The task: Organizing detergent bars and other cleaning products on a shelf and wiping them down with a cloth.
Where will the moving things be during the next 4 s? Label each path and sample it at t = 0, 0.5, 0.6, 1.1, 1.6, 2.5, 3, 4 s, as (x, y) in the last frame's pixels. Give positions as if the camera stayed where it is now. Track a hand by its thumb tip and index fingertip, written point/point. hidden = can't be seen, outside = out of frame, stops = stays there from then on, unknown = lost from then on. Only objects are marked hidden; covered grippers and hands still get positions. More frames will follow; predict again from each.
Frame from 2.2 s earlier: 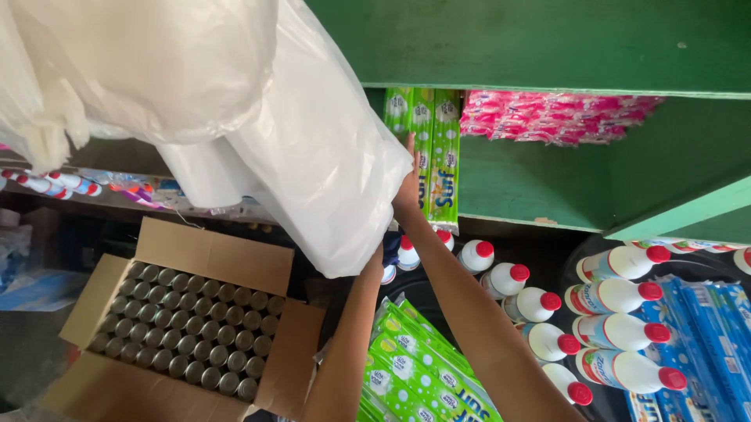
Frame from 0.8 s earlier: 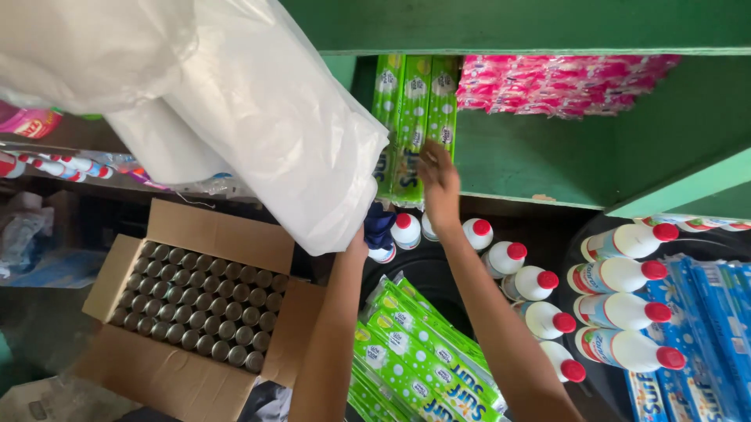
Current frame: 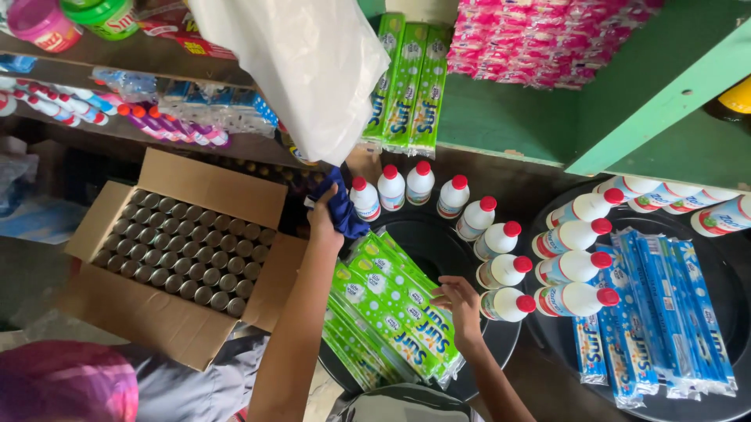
dark blue cloth: (339, 204) (341, 265) (343, 284) (349, 351) (336, 354) (357, 256) (415, 311) (549, 399)
green Surf detergent bar: (408, 299) (408, 299) (408, 299) (408, 299) (408, 299) (417, 301) (403, 301) (474, 326)
left hand: (334, 186)/(335, 185) (332, 250)/(338, 248) (331, 267)/(339, 265) (329, 337)/(337, 327) (330, 354)/(334, 341) (351, 259)/(349, 235) (412, 331)/(430, 305) outside/(573, 407)
right hand: (447, 286)/(441, 279) (457, 327)/(451, 320) (463, 337)/(456, 329) (468, 361)/(464, 351) (405, 366)/(411, 334) (449, 346)/(470, 340) (440, 348)/(457, 353) outside

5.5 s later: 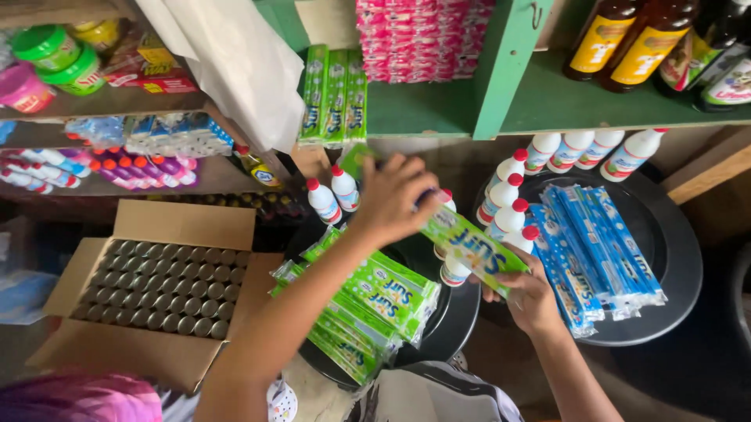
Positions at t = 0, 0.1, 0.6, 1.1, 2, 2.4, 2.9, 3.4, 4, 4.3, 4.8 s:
dark blue cloth: (422, 199) (364, 187) (331, 179) (375, 231) (460, 247) (450, 286) (413, 267) (400, 187) (438, 264) (404, 213) (419, 203)
green Surf detergent bar: (440, 223) (441, 236) (434, 247) (406, 201) (425, 217) (439, 210) (448, 191) (428, 216) (427, 209) (435, 209) (427, 222)
left hand: (437, 206)/(430, 194) (394, 178)/(382, 173) (347, 168)/(348, 164) (381, 223)/(361, 192) (459, 261)/(456, 224) (453, 307)/(459, 283) (410, 282)/(401, 255) (393, 212)/(393, 182) (431, 277)/(439, 262) (409, 178)/(400, 171) (421, 177)/(413, 166)
right hand: (505, 280)/(485, 257) (516, 289)/(491, 263) (512, 282)/(496, 263) (405, 256)/(410, 235) (486, 221)/(420, 211) (452, 218)/(422, 209) (454, 202)/(436, 192) (446, 205)/(412, 213) (445, 208)/(417, 212) (451, 199)/(423, 203) (453, 204)/(407, 196)

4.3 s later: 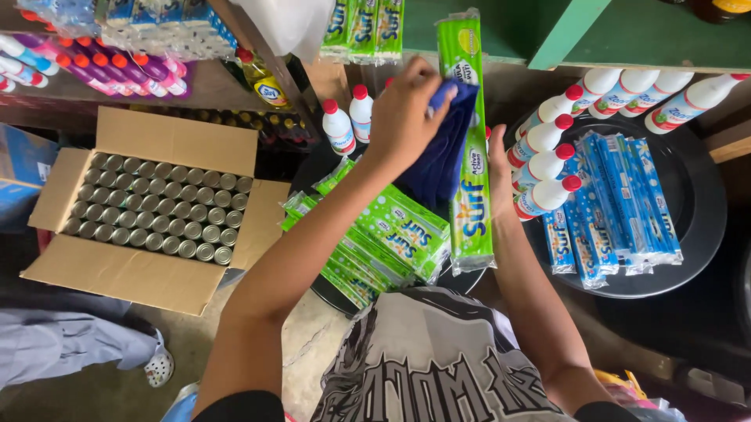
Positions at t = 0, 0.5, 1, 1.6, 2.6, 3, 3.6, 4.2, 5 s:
dark blue cloth: (441, 143) (462, 131) (458, 62) (661, 343) outside outside (498, 240) (377, 186) (356, 152)
green Surf detergent bar: (468, 141) (462, 156) (463, 173) (665, 270) (705, 276) (606, 283) (540, 210) (413, 109) outside
left hand: (455, 98)/(444, 88) (471, 97)/(460, 83) (479, 113)/(482, 62) (612, 381)/(687, 360) outside outside (527, 268)/(529, 214) (398, 178)/(392, 165) (355, 132)/(352, 139)
right hand: (494, 130)/(458, 133) (504, 136)/(443, 121) (476, 166)/(447, 153) (746, 303)/(671, 241) outside/(731, 248) (589, 294)/(654, 227) (558, 221)/(585, 187) (417, 150)/(432, 116) (393, 23)/outside

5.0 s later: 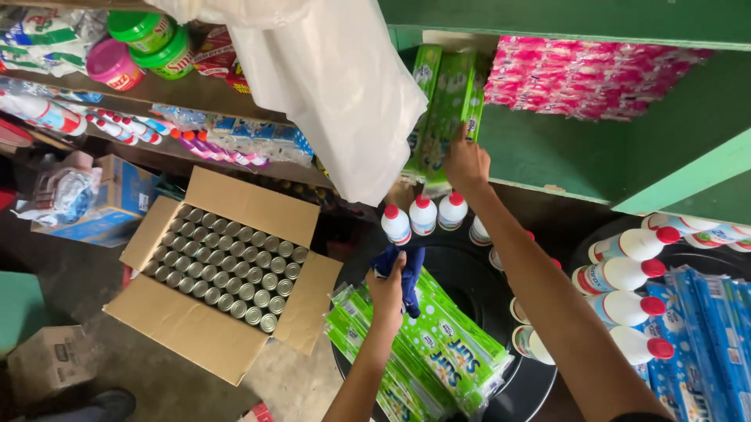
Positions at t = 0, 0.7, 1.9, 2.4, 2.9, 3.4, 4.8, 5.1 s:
dark blue cloth: (401, 272) (427, 242) (360, 263) (373, 280) (423, 287) (423, 256) outside outside
green Surf detergent bar: (444, 334) (444, 334) (444, 334) (444, 334) (444, 334) (468, 335) outside outside
left hand: (402, 255)/(400, 257) (430, 226)/(425, 224) (362, 252)/(368, 251) (376, 285)/(371, 281) (422, 282)/(425, 275) (418, 278)/(426, 258) outside outside
right hand: (453, 154)/(470, 120) (453, 141)/(465, 107) (494, 216)/(507, 195) (455, 377)/(448, 348) (443, 359)/(450, 337) (447, 369)/(457, 341) outside outside

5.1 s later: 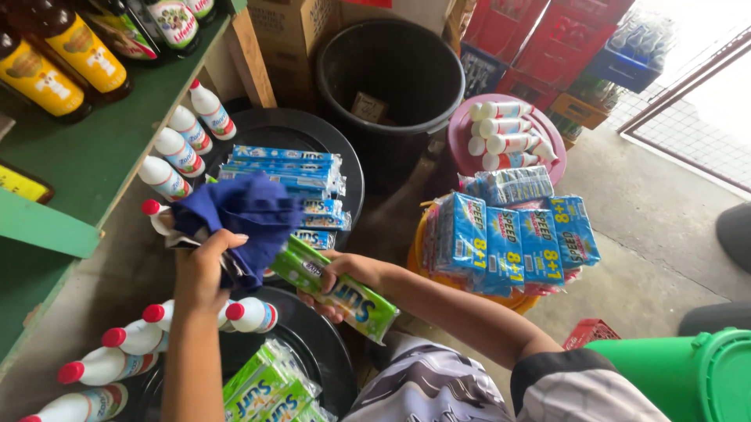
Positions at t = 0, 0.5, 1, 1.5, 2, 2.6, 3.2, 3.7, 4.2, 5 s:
dark blue cloth: (241, 223) (312, 233) (336, 246) (324, 244) (267, 279) (286, 229) (256, 244) (271, 231) (262, 249) (246, 278)
green Surf detergent bar: (296, 260) (297, 251) (291, 256) (280, 252) (295, 260) (295, 263) (301, 261) (304, 278) (282, 306) (286, 302)
left hand: (236, 235)/(204, 201) (275, 240)/(283, 209) (361, 276)/(335, 230) (307, 291)/(310, 260) (190, 275)/(220, 257) (294, 251)/(283, 217) (255, 264)/(242, 234) (273, 246)/(280, 218) (159, 268)/(151, 277) (271, 264)/(253, 264)
right hand: (326, 286)/(293, 281) (317, 268)/(315, 299) (335, 310)/(324, 298) (312, 303)/(304, 286) (302, 287)/(286, 238) (329, 232)/(289, 274) (327, 261)/(288, 249) (335, 313)/(296, 257) (350, 344)/(295, 307) (310, 345)/(276, 302)

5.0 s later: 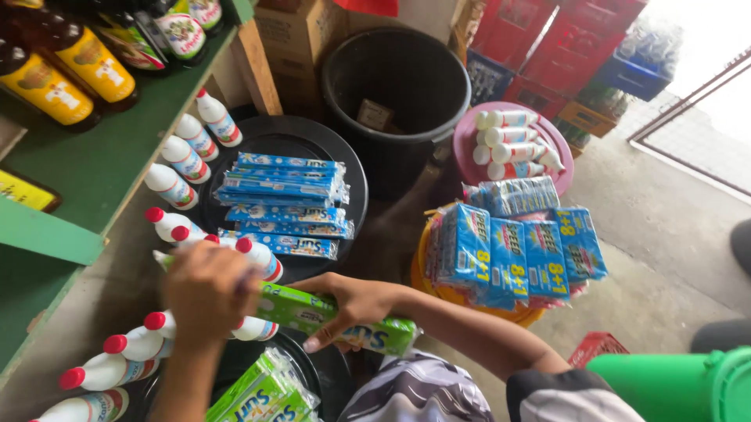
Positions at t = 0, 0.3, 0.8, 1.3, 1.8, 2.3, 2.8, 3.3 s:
dark blue cloth: (246, 281) (242, 319) (234, 380) outside outside outside outside outside
green Surf detergent bar: (287, 306) (265, 293) (229, 362) (133, 380) (105, 388) outside outside outside
left hand: (272, 268)/(254, 268) (278, 261)/(260, 269) (292, 323)/(270, 337) (291, 400)/(268, 406) (181, 416)/(198, 412) outside outside outside
right hand: (308, 350)/(276, 306) (343, 344)/(298, 315) (263, 304)/(216, 353) (128, 367)/(92, 393) (156, 395)/(135, 390) (97, 416)/(94, 413) (51, 408)/(56, 411) outside/(24, 397)

